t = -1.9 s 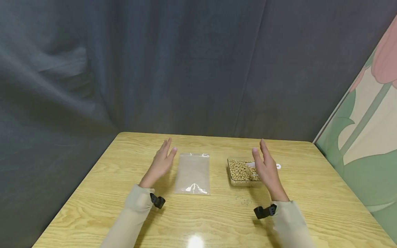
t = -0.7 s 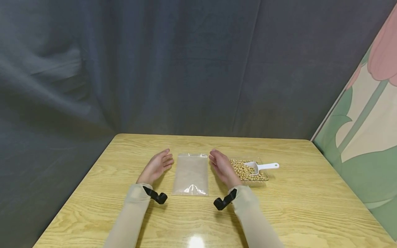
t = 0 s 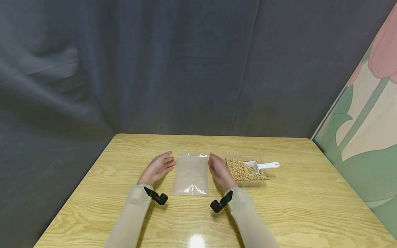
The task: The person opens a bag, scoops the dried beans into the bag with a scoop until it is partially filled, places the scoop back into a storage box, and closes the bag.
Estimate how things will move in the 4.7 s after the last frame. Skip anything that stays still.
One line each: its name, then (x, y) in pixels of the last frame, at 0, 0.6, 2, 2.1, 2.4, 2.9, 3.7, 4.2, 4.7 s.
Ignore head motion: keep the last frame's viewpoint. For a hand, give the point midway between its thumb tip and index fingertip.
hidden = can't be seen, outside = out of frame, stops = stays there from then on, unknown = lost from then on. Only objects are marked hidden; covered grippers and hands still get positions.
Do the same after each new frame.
left hand: (175, 154) (176, 154) (186, 153) (186, 152) (188, 149) (191, 146) (195, 146) stops

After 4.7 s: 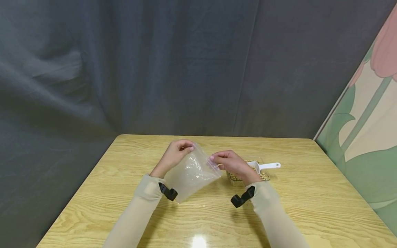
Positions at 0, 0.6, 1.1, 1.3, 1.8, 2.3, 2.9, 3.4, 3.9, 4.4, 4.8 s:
left hand: (199, 147) (198, 143) (204, 154) stops

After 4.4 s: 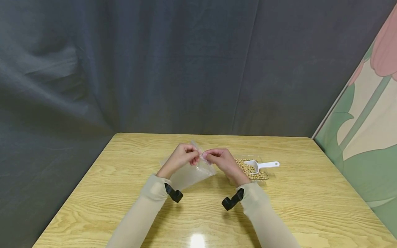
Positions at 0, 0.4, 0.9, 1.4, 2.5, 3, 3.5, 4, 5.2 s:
left hand: (204, 156) (204, 156) (203, 157) (202, 157) (202, 158) (201, 160) (200, 159) (202, 148) (209, 151)
right hand: (207, 155) (208, 154) (208, 155) (213, 153) (213, 152) (215, 151) (216, 150) (216, 151) (214, 153)

